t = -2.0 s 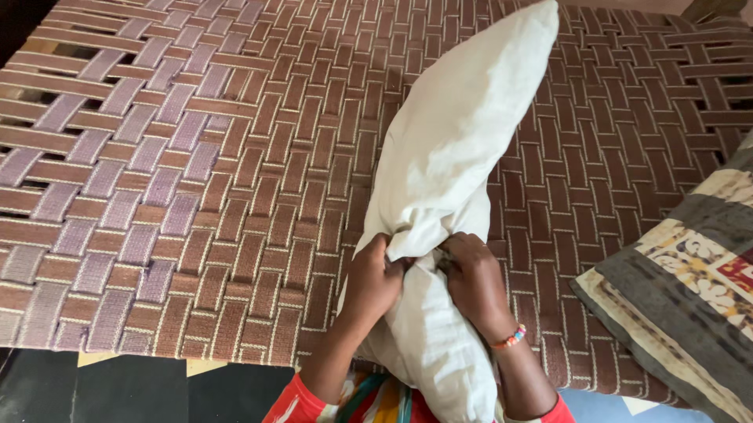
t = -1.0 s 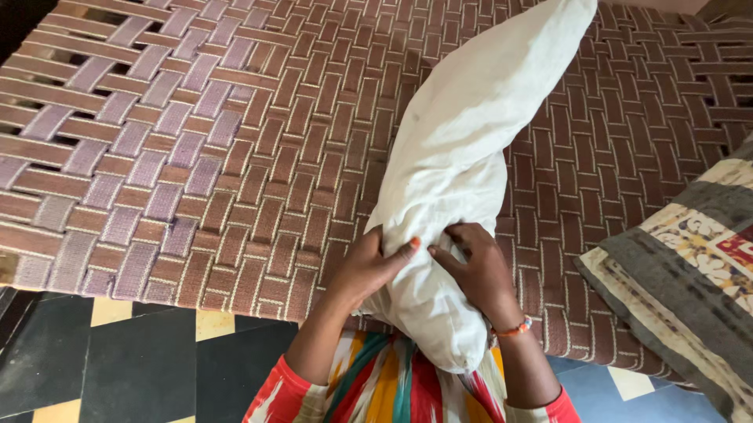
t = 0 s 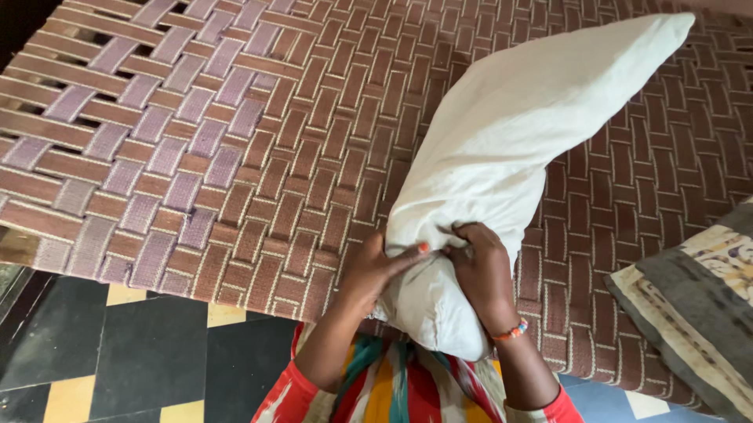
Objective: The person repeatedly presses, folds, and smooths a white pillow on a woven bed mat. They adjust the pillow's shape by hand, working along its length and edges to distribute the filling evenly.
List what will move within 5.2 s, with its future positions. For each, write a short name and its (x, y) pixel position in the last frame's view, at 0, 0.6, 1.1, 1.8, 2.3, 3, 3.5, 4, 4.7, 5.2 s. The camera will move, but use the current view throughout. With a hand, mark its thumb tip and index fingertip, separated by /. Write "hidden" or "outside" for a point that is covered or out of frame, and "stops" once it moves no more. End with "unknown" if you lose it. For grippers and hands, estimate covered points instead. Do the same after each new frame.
white pillow: (482, 170) (470, 170) (357, 147) (391, 146) (401, 173) (398, 170) (397, 169) (395, 168) (388, 181) (395, 173)
left hand: (421, 253)/(411, 239) (370, 195)/(364, 202) (230, 177)/(230, 172) (305, 237)/(288, 209) (336, 253)/(320, 221) (371, 242)/(371, 238) (356, 220)/(353, 213) (378, 206)/(380, 196) (343, 205)/(343, 200) (379, 183)/(380, 157)
right hand: (445, 246)/(453, 230) (495, 234)/(500, 231) (423, 236)/(429, 226) (500, 213)/(511, 177) (440, 259)/(455, 225) (442, 250)/(440, 242) (491, 235)/(493, 231) (414, 213)/(429, 178) (479, 218)/(484, 218) (418, 186)/(417, 168)

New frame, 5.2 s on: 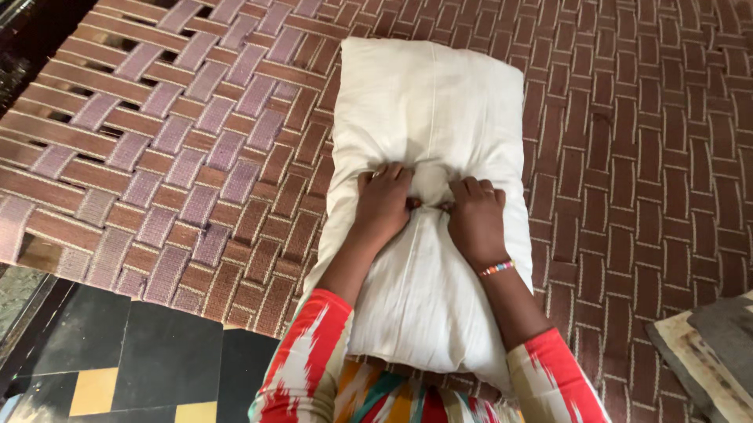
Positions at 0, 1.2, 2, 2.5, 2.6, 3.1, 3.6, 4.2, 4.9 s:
left hand: (408, 205)/(410, 177) (413, 174)/(410, 145) (366, 175)/(362, 176) (414, 156)/(392, 108) (408, 155)/(395, 124) (391, 149)/(385, 147) (397, 132)/(383, 100) (402, 125)/(401, 114) (380, 103)/(377, 91)
right hand: (450, 209)/(451, 190) (434, 178)/(443, 152) (501, 183)/(509, 186) (426, 158)/(433, 123) (431, 154)/(431, 137) (454, 155)/(465, 157) (456, 127)/(465, 108) (439, 127)/(437, 117) (453, 101)/(460, 91)

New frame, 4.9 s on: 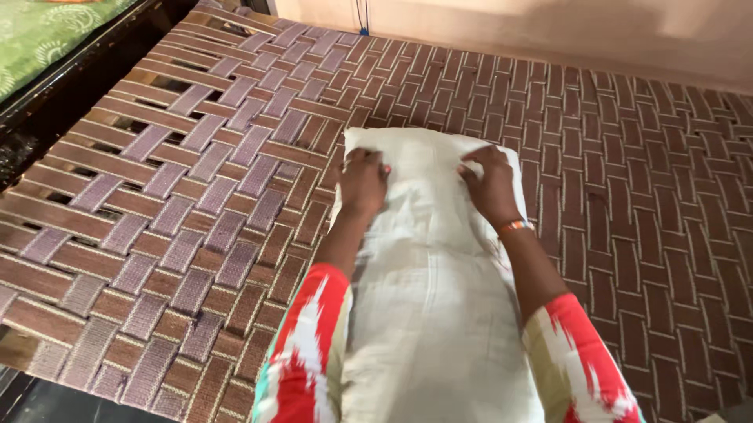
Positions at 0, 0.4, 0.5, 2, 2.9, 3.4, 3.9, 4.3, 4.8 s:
white pillow: (429, 264) (427, 259) (424, 260) (425, 253) (419, 265) (423, 263) (419, 265) (418, 274) (421, 282)
left hand: (385, 168)/(381, 157) (394, 176)/(395, 162) (395, 178)/(395, 163) (400, 163)/(390, 154) (460, 190)/(457, 151) (455, 186)/(453, 178) (456, 190)/(454, 172) (461, 234)/(459, 215) (446, 232)/(446, 231)
right hand: (459, 170)/(466, 161) (426, 177)/(429, 159) (432, 178)/(428, 162) (413, 164)/(424, 151) (478, 191)/(497, 166) (483, 194)/(495, 187) (531, 219)/(537, 216) (473, 236)/(482, 213) (504, 249)/(506, 248)

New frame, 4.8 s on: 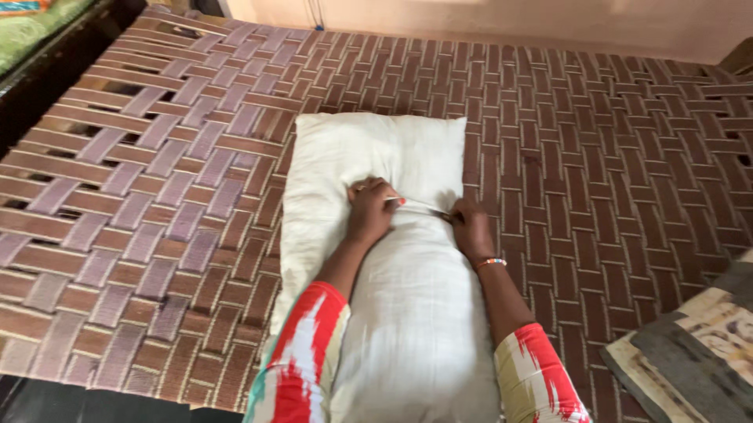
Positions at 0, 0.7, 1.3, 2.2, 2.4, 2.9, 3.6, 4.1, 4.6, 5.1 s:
white pillow: (379, 249) (374, 259) (377, 251) (386, 257) (380, 258) (377, 255) (381, 263) (378, 266) (378, 269) (372, 266)
left hand: (396, 201)/(396, 200) (415, 244)/(406, 215) (412, 239)/(407, 213) (404, 259)/(400, 233) (420, 282)/(409, 249) (403, 271)/(399, 268) (399, 274)/(399, 263) (395, 281)/(395, 262) (396, 280)/(397, 263) (409, 285)/(399, 251)
right hand: (452, 214)/(453, 213) (427, 240)/(431, 216) (426, 232)/(436, 226) (450, 256)/(447, 242) (439, 285)/(440, 256) (430, 271)/(439, 267) (460, 279)/(468, 271) (427, 278)/(440, 253) (430, 280)/(443, 261) (442, 277)/(442, 266)

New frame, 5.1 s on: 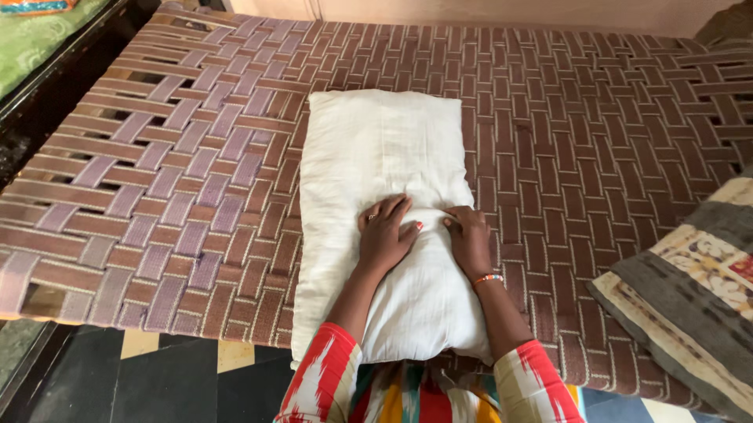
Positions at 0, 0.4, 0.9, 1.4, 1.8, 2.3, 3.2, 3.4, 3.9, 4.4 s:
white pillow: (386, 214) (391, 209) (389, 198) (389, 203) (390, 194) (388, 198) (389, 190) (391, 187) (388, 193) (385, 192)
left hand: (418, 226)/(409, 199) (418, 221)/(412, 198) (409, 216)/(411, 206) (412, 212)/(412, 202) (411, 204)/(406, 186) (425, 258)/(412, 225) (428, 282)/(424, 251) (421, 271)/(425, 249) (385, 249)/(386, 249) (413, 318)/(411, 299)
right hand: (446, 221)/(446, 213) (450, 216)/(450, 212) (453, 210)/(456, 210) (452, 211)/(455, 210) (451, 200)/(458, 192) (441, 261)/(442, 223) (447, 283)/(453, 258) (436, 276)/(443, 249) (460, 274)/(465, 273) (484, 318)/(494, 284)

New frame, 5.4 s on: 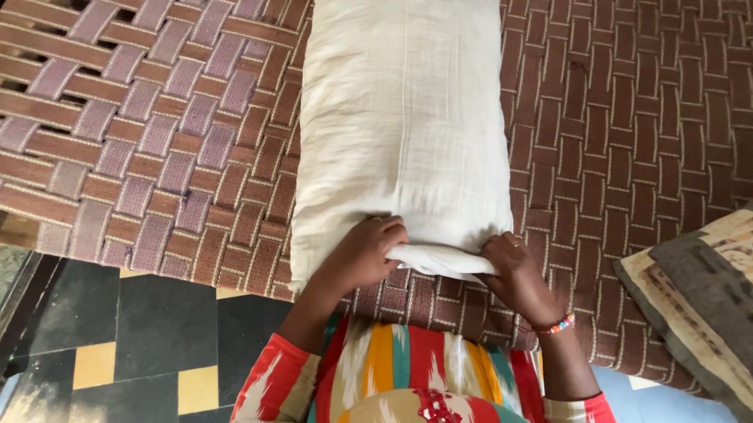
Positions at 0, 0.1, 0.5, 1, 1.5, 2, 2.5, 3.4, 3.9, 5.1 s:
left hand: (397, 263)/(403, 247) (390, 262)/(393, 244) (420, 283)/(410, 257) (414, 272)/(413, 256) (397, 281)/(393, 264) (402, 269)/(399, 252) (368, 249)/(358, 242) (442, 265)/(446, 256) (429, 255)/(431, 250) (424, 259)/(431, 251)
right hand: (478, 272)/(480, 257) (480, 281)/(483, 260) (460, 276)/(464, 251) (443, 276)/(452, 250) (441, 272)/(440, 260) (428, 267)/(431, 257) (465, 257)/(471, 257) (493, 267)/(496, 256) (522, 263)/(526, 260) (490, 273)/(490, 262)

